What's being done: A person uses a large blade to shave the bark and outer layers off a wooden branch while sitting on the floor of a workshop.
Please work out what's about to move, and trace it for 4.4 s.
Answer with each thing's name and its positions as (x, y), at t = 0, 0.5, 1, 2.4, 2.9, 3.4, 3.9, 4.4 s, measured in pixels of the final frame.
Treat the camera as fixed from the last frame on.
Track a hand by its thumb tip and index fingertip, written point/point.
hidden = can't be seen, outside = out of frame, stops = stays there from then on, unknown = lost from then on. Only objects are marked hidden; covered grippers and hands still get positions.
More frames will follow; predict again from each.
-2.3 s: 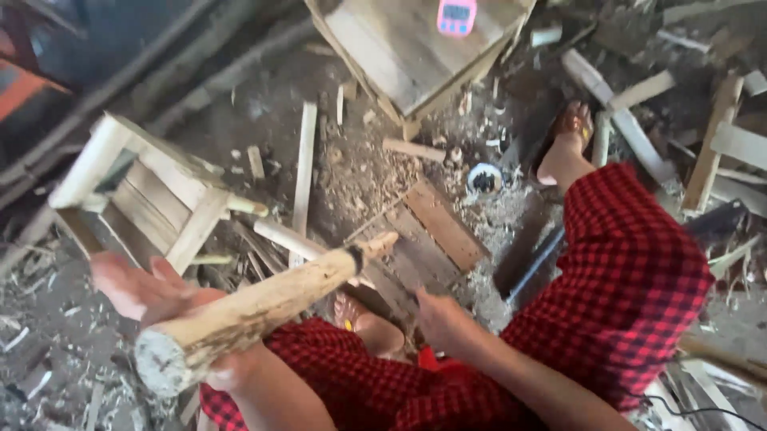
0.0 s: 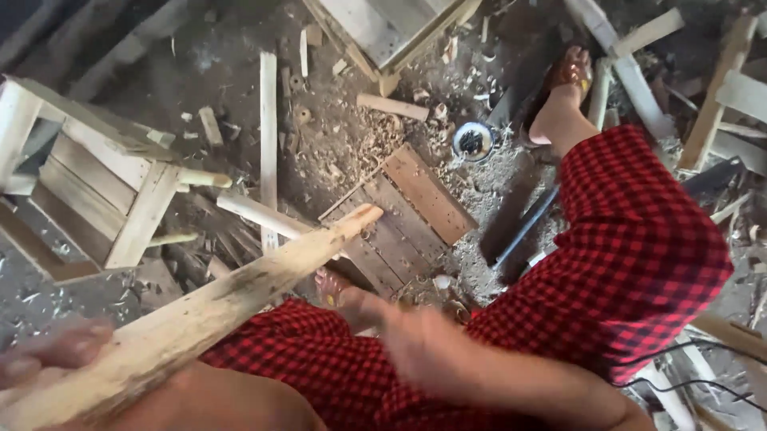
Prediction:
peeled wooden branch: (210, 314) (217, 316) (227, 315) (221, 322) (222, 326) (222, 331) (223, 337) (237, 357)
large hooked blade: (306, 278) (316, 294) (367, 263) (303, 300) (315, 302) (327, 303) (367, 266) (342, 289)
left hand: (71, 429)/(25, 376) (25, 423)/(26, 404) (33, 421)/(40, 393) (36, 421)/(41, 398) unknown
right hand: (392, 329)/(376, 304) (390, 323)/(398, 315) (386, 288)/(385, 281) (381, 325)/(377, 304) (376, 339)/(364, 346) (390, 333)/(379, 326) (407, 301)/(391, 291) (374, 320)/(365, 304)

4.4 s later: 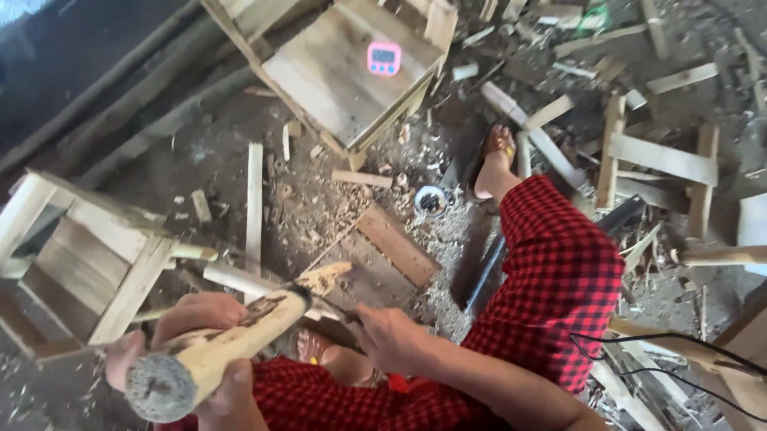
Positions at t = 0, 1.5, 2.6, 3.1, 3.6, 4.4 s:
peeled wooden branch: (246, 335) (199, 308) (207, 299) (199, 309) (208, 305) (213, 329)
large hooked blade: (326, 314) (262, 323) (287, 297) (241, 329) (232, 321) (373, 286)
left hand: (239, 355)/(131, 335) (157, 345)/(128, 312) (161, 360)/(81, 312) (137, 376)/(76, 310) (140, 388)/(84, 316) (128, 403)/(60, 355)
right hand: (356, 338)/(347, 326) (344, 348)/(333, 325) (362, 334)/(335, 307) (336, 349)/(315, 325) (343, 345)/(326, 321) (392, 320)/(384, 293)

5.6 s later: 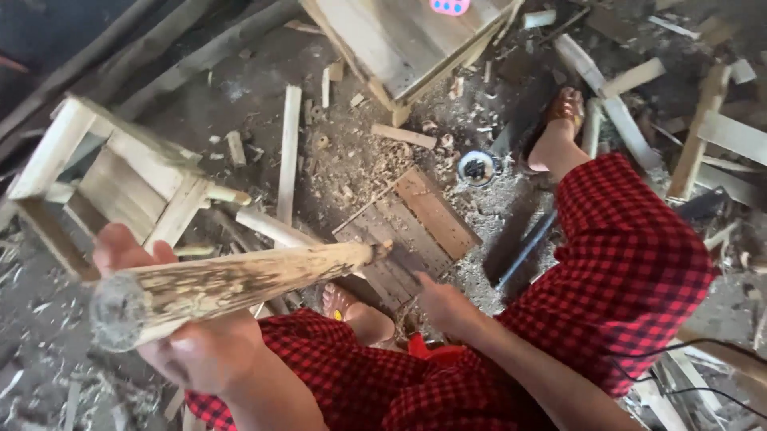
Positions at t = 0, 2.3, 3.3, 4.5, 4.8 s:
peeled wooden branch: (240, 281) (253, 284) (250, 292) (249, 314) (255, 305)
large hooked blade: (401, 261) (352, 272) (376, 259) (383, 275) (382, 268)
left hand: (177, 325)/(117, 271) (173, 369)/(89, 340) (134, 370)/(80, 327) (133, 383)/(102, 334) (151, 368)/(119, 328)
right hand: (416, 298)/(412, 276) (414, 300)/(406, 283) (401, 282)/(390, 257) (405, 301)/(396, 281) (403, 295)/(388, 263)

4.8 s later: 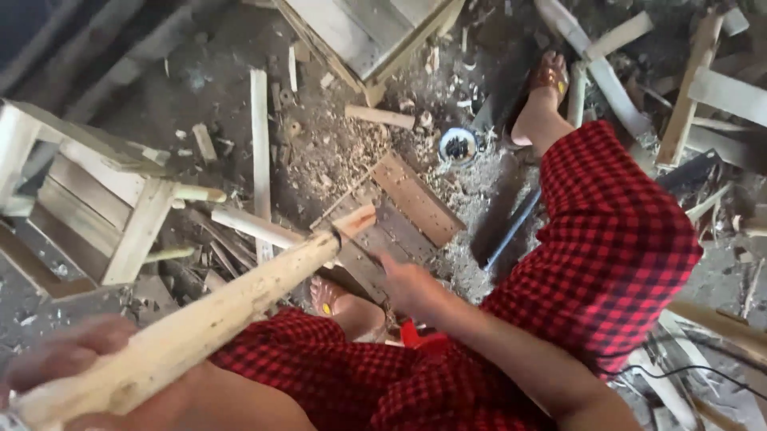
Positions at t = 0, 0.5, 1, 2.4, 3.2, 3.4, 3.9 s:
peeled wooden branch: (204, 326) (177, 340) (190, 331) (185, 334) (173, 332) (170, 329) (183, 319)
large hooked blade: (357, 259) (302, 283) (348, 259) (360, 258) (355, 252) (341, 261) (366, 244)
left hand: (78, 419)/(29, 380) outside outside (114, 401)/(16, 377) (84, 406)/outside (69, 418)/outside (82, 402)/outside
right hand: (381, 286)/(363, 253) (362, 316)/(346, 286) (385, 288)/(371, 271) (389, 287)/(379, 265) (387, 279)/(372, 259) (379, 277)/(373, 264) (399, 271)/(395, 263)

